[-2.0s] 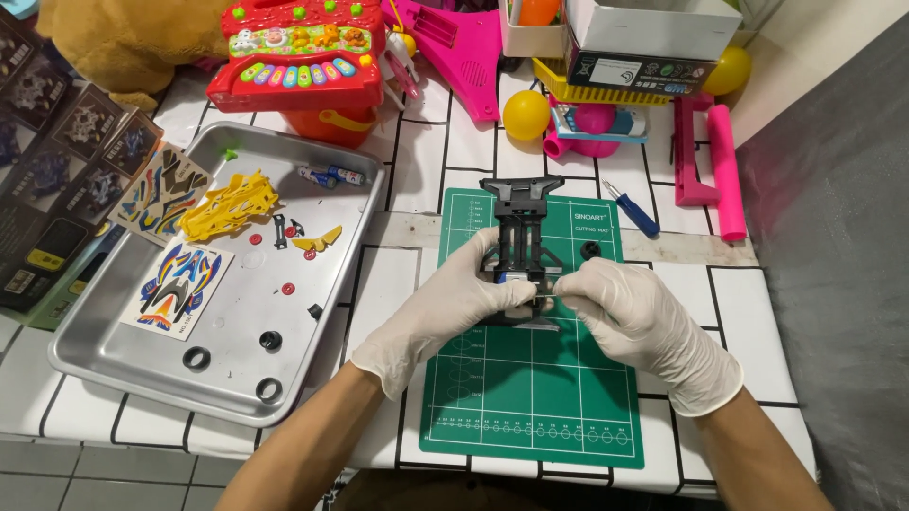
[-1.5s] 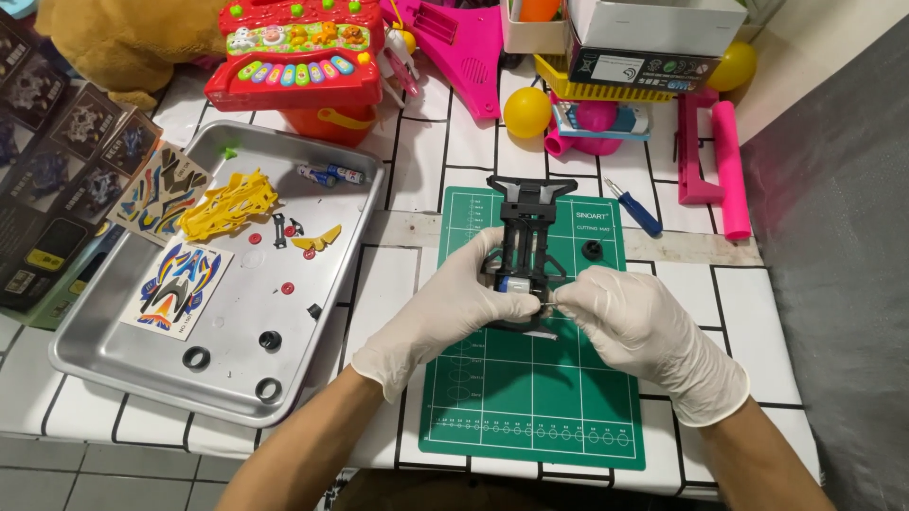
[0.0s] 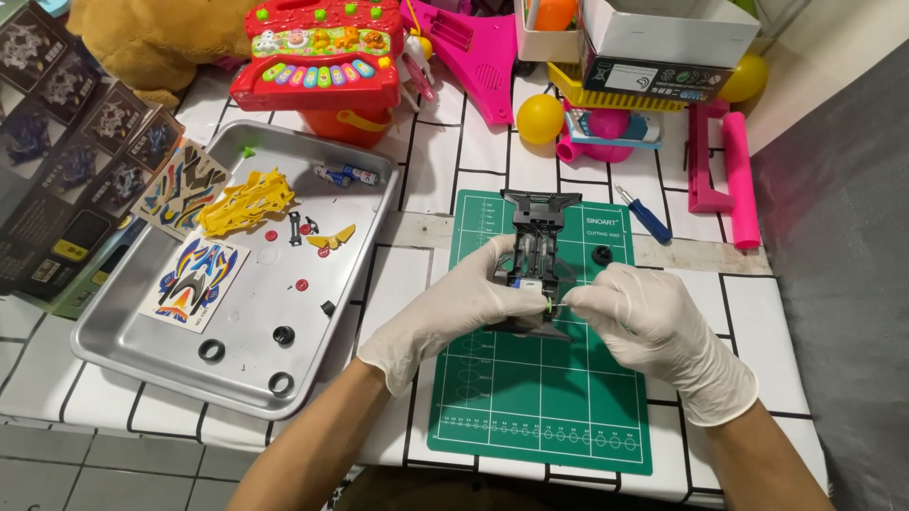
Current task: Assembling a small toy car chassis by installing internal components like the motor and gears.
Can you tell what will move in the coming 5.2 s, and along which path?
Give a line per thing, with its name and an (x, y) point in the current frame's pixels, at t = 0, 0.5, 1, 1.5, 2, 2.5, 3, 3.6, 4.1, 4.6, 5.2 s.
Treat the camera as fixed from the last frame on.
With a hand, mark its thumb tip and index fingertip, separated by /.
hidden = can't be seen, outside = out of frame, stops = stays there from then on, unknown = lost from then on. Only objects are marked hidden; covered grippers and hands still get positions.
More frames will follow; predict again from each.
black toy car chassis with motor: (535, 263) (535, 264) (528, 259) (519, 247) (523, 245) (520, 244) (524, 249) stops
black wheel with metal axle: hidden hidden (602, 310) (603, 293) (608, 296) (604, 303) (602, 310) (596, 314) (585, 296) stops
left hand: (559, 308)/(543, 257) (559, 320)/(545, 259) (564, 302)/(541, 251) (558, 288)/(532, 239) (562, 291)/(535, 238) (559, 288)/(532, 235) (563, 297)/(537, 243) stops
right hand: (576, 297)/(565, 298) (560, 308)/(553, 313) (562, 310)/(554, 295) (577, 300)/(563, 287) (570, 291)/(558, 293) (568, 284)/(555, 290) (564, 287)/(548, 295) (556, 291)/(542, 296) (562, 313)/(551, 288) stops

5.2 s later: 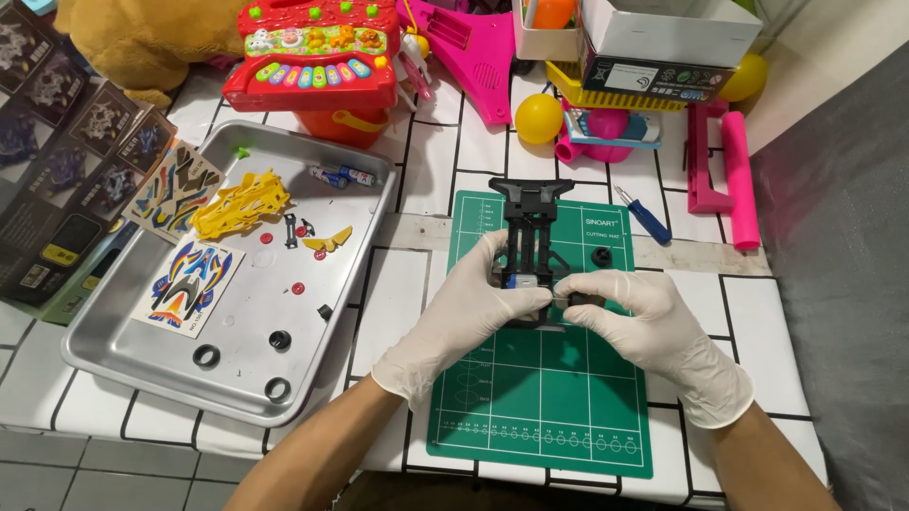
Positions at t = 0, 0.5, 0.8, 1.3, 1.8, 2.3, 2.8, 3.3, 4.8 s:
black wheel with metal axle: (581, 299) (577, 300) (579, 293) (578, 296) (573, 295) (567, 298) (562, 300) (559, 300) (547, 308)
left hand: (564, 301)/(538, 246) (565, 297)/(540, 248) (542, 273)/(539, 243) (541, 272)/(536, 244) (562, 299)/(542, 248) (561, 306)/(535, 252) (560, 306)/(534, 256) (562, 307)/(535, 261) (542, 294)/(526, 250)
right hand: (567, 311)/(557, 287) (562, 312)/(556, 281) (563, 312)/(564, 274) (563, 313)/(566, 280) (561, 316)/(566, 279) (564, 315)/(561, 281) (563, 312)/(560, 282) (559, 308)/(556, 283) (604, 262)/(608, 252)

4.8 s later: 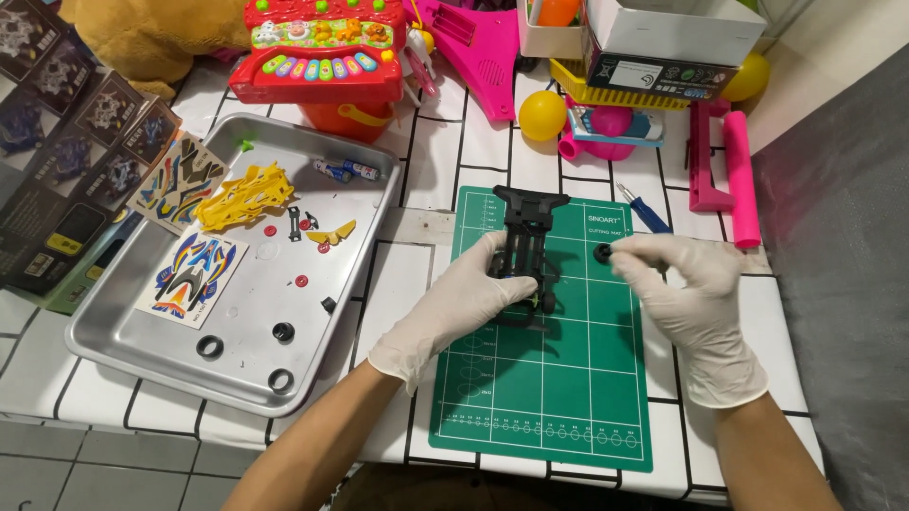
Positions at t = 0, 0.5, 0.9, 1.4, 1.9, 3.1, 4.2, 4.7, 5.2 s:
black toy car chassis with motor: (524, 257) (532, 266) (536, 269) (536, 279) (533, 281) (533, 281) (534, 281) (544, 287) (545, 287)
black wheel with metal axle: (548, 302) (558, 312) (552, 312) (550, 317) (552, 319) (552, 319) (550, 320) (570, 323) (570, 323)
black wheel with metal axle: (602, 253) (602, 253) (600, 253) (603, 257) (605, 258) (631, 262) (624, 267) (614, 263) (603, 255)
left hand: (544, 287)/(528, 245) (547, 302)/(524, 244) (530, 299)/(516, 250) (525, 301)/(507, 253) (309, 316)/(302, 276) (277, 335)/(280, 316) (533, 244)/(529, 241) stops
right hand: (606, 256)/(609, 246) (611, 259)/(615, 221) (606, 255)/(601, 237) (605, 251)/(604, 239) (612, 250)/(603, 241) (606, 260)/(596, 248) (598, 263)/(585, 254) (588, 259)/(581, 251) (595, 272)/(590, 242)

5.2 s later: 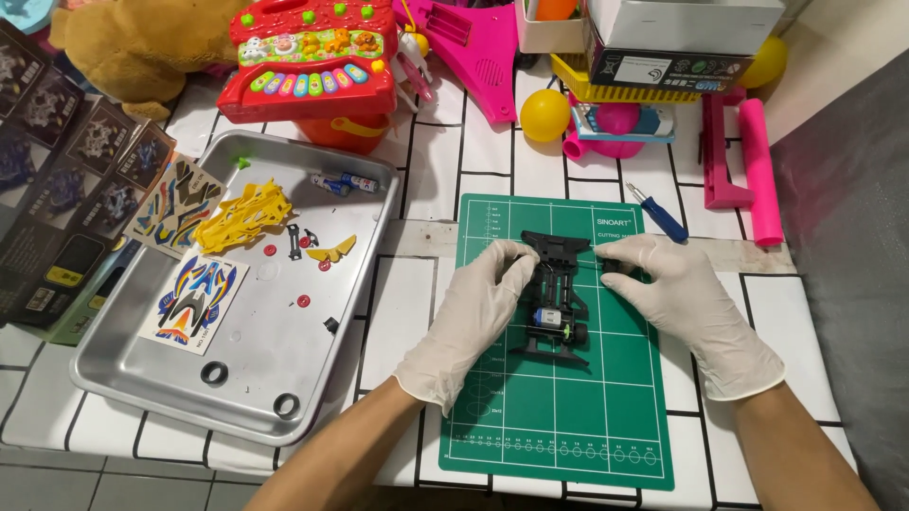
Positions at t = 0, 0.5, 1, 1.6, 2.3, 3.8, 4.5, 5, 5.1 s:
left hand: (531, 259)/(537, 256) (526, 259)/(534, 256) (525, 258)/(531, 256) (525, 256)/(531, 254) (531, 260)/(537, 256) (534, 261)/(540, 257) (531, 261)/(539, 257) (525, 257)/(534, 245) (520, 256)/(528, 237)

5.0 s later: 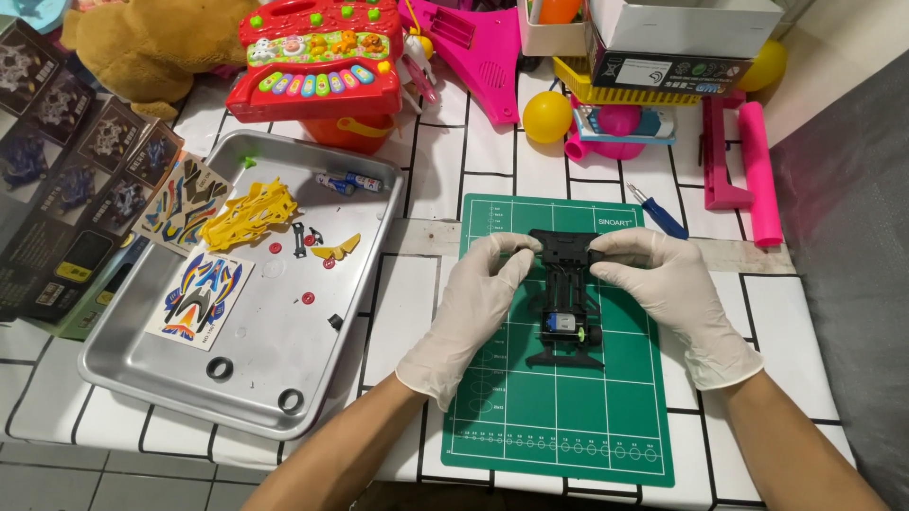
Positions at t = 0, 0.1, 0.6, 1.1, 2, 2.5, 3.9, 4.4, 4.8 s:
black wheel: hidden (517, 247) (524, 261) (526, 261) (527, 264) hidden (527, 261) stops
left hand: (527, 254)/(536, 243) (522, 253)/(530, 234) (526, 268)/(530, 243) (527, 269)/(528, 247) (532, 275)/(537, 250) (531, 266)/(532, 250) (534, 270)/(532, 246) stops

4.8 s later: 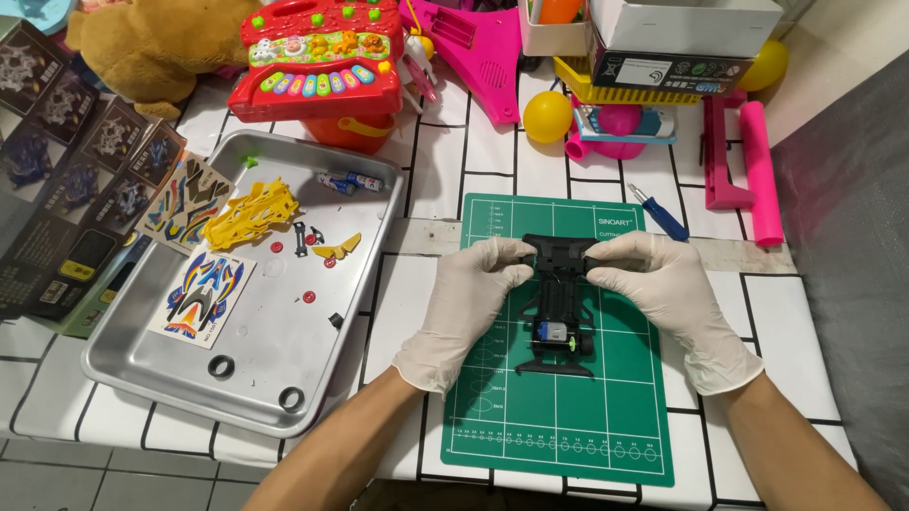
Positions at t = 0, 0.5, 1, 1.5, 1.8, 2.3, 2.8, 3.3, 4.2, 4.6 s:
black toy car chassis with motor: (557, 304) (556, 307) (556, 309) (556, 308) (556, 308) (556, 309) (555, 308) (559, 300) (579, 315) (580, 318)
black wheel with metal axle: (587, 345) (586, 347) (586, 349) (586, 348) (587, 348) (587, 349) (583, 348) (590, 339) (603, 360) (607, 362)
black wheel: (528, 261) (527, 264) (527, 267) (529, 266) (529, 264) (529, 263) (529, 262) (530, 260) (554, 271) (552, 276)
left hand: (535, 272)/(532, 247) (538, 277)/(532, 249) (538, 279)/(532, 252) (537, 278)/(529, 254) (537, 279)/(530, 259) (537, 277)/(530, 268) (536, 274)/(529, 259) (549, 280)/(532, 256) (564, 290)/(557, 261) (383, 336)/(398, 316)
right hand: (585, 280)/(589, 248) (585, 278)/(588, 248) (584, 278)/(587, 248) (584, 280)/(588, 249) (584, 280)/(588, 248) (583, 280)/(588, 248) (584, 278)/(588, 248) (585, 271)/(601, 239) (556, 287)/(581, 237) (542, 295)/(572, 241)

